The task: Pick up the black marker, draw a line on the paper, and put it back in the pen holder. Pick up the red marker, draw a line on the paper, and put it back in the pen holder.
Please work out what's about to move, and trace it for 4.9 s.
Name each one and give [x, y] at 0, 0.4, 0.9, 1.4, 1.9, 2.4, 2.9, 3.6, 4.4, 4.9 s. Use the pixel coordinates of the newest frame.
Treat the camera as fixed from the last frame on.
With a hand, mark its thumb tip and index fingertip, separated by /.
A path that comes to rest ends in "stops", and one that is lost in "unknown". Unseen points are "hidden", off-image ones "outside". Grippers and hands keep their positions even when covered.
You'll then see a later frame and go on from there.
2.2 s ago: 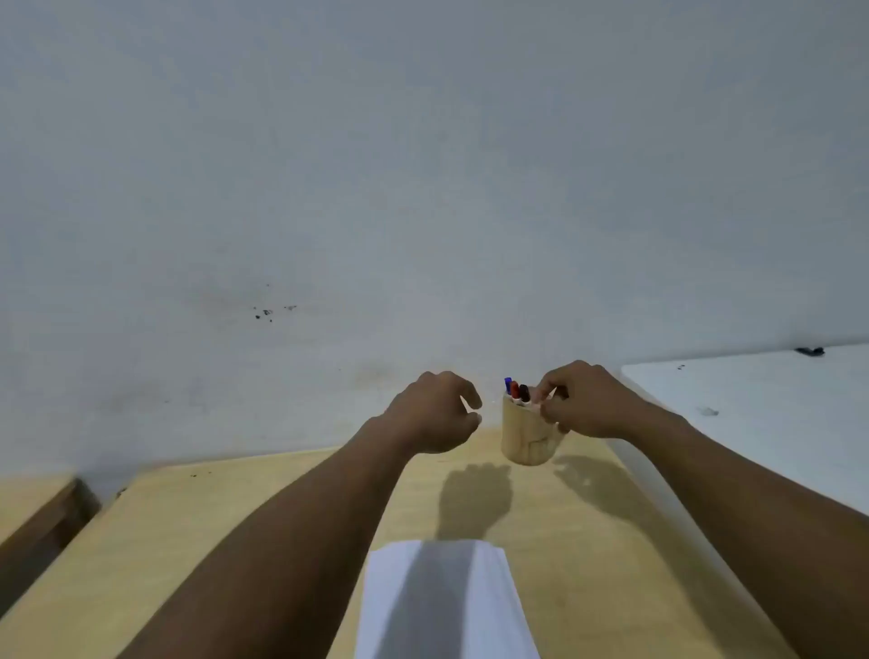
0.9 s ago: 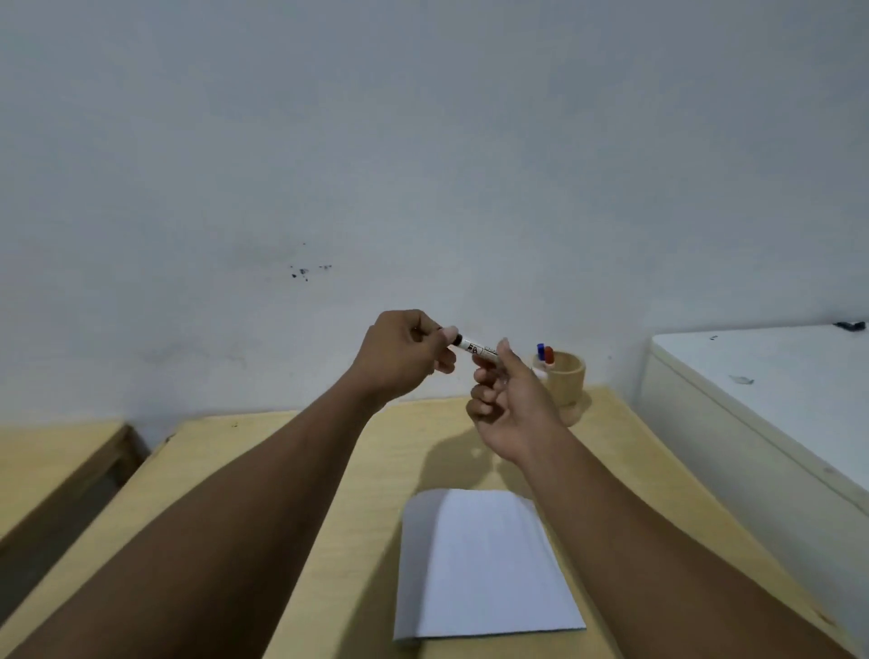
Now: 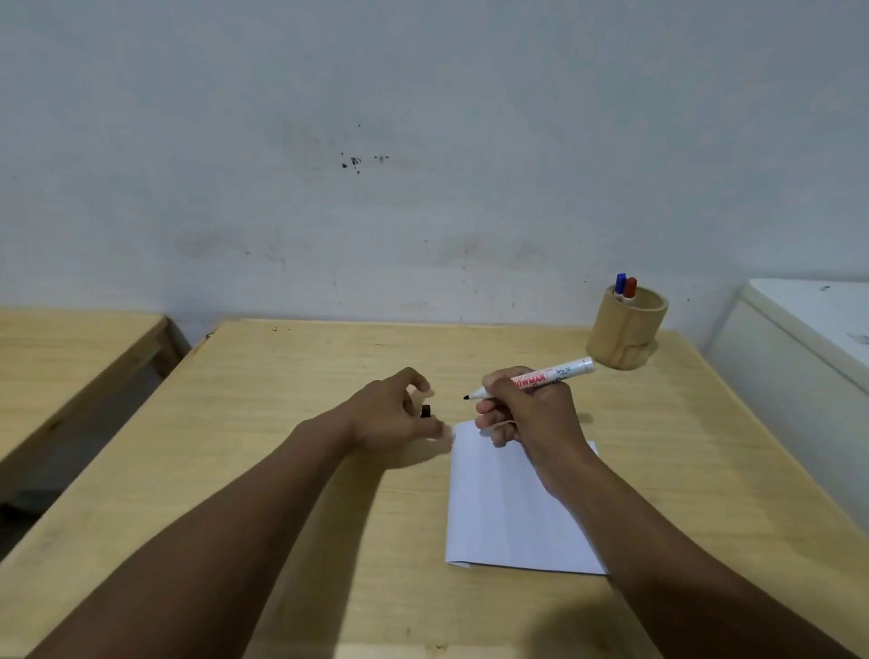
black marker: [532, 379] [518, 402] [506, 406] [542, 382] [627, 281] [650, 272] [638, 283] [647, 292] stops
red marker: [629, 292] [629, 292] [629, 292] [629, 292] hidden hidden hidden [636, 295] [521, 284] [539, 359]
black marker cap: [425, 410] [426, 416] [426, 415] [425, 413] [507, 288] [589, 275] [618, 277] [651, 281] stops
red marker cap: [630, 287] [630, 287] [630, 287] [630, 287] hidden hidden hidden hidden [465, 274] [451, 331]
left hand: [450, 430]/[429, 398] [473, 472]/[436, 398] [473, 473]/[437, 398] [459, 430]/[437, 395] [502, 287]/[509, 292] [589, 270]/[587, 282] [627, 251]/[617, 257] [631, 278]/[632, 282] [451, 272]/[464, 284] [422, 405]/[427, 410]
right hand: [487, 384]/[483, 389] [471, 412]/[475, 417] [460, 421]/[468, 422] [495, 382]/[497, 390] [591, 272]/[583, 284] [619, 256]/[607, 274] [730, 267]/[718, 304] [682, 292]/[677, 311] [512, 267]/[502, 278] [495, 360]/[504, 369]

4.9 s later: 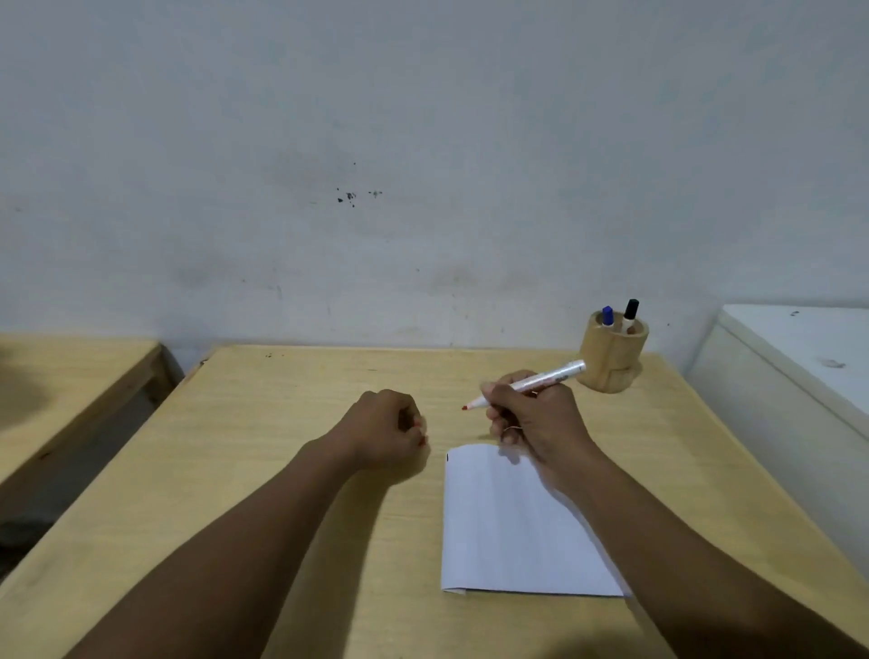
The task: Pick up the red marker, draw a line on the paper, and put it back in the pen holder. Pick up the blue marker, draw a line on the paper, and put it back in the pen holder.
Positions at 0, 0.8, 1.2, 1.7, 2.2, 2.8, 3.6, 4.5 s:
red marker: [527, 385] [507, 424] [502, 428] [498, 431] [570, 360] [622, 314] [616, 311] [605, 311]
blue marker: [608, 319] [608, 319] [608, 319] [608, 319] [608, 319] [608, 319] hidden [603, 294]
red marker cap: [442, 358] [423, 439] [424, 437] [425, 438] [443, 385] [562, 306] hidden [599, 299]
blue marker cap: [607, 314] [607, 314] [607, 314] [607, 314] [607, 314] [607, 314] hidden [597, 274]
left hand: [415, 430]/[419, 435] [433, 460]/[431, 436] [460, 493]/[433, 418] [461, 494]/[431, 418] [439, 383]/[435, 389] [562, 296]/[565, 309] [616, 281]/[602, 285] [590, 259]/[596, 253]
right hand: [485, 387]/[493, 395] [469, 428]/[471, 436] [463, 438]/[467, 443] [459, 444]/[464, 450] [529, 353]/[532, 362] [588, 296]/[587, 308] [694, 285]/[678, 321] [646, 302]/[636, 324]

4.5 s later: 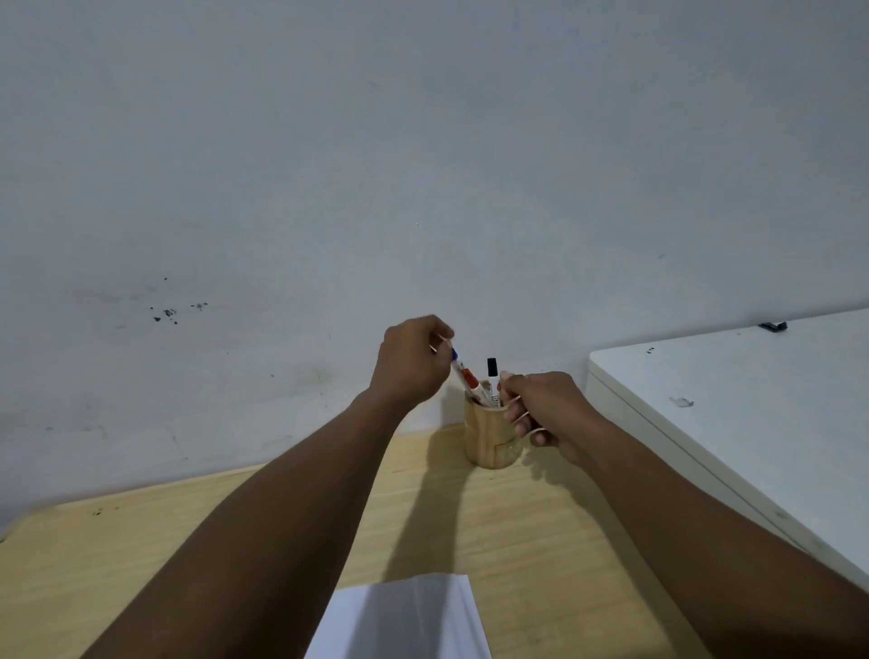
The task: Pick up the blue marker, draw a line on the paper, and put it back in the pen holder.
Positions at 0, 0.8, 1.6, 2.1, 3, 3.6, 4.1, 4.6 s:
blue marker: [464, 372] [327, 441] [384, 554] [374, 567] [409, 476] [459, 390] [464, 372] [491, 398]
blue marker cap: [454, 355] [266, 446] [287, 591] [290, 586] [295, 569] [397, 387] [422, 368] [489, 393]
left hand: [441, 342]/[449, 333] [246, 435]/[258, 456] [304, 608]/[291, 592] [319, 653]/[297, 579] [285, 558]/[286, 571] [385, 390]/[396, 390] [406, 365]/[413, 369] [482, 378]/[480, 365]
right hand: [503, 377]/[500, 401] [316, 428]/[306, 447] [326, 572]/[328, 582] [320, 596]/[326, 602] [353, 472]/[361, 483] [438, 379]/[431, 389] [459, 346]/[449, 396] [530, 366]/[530, 389]

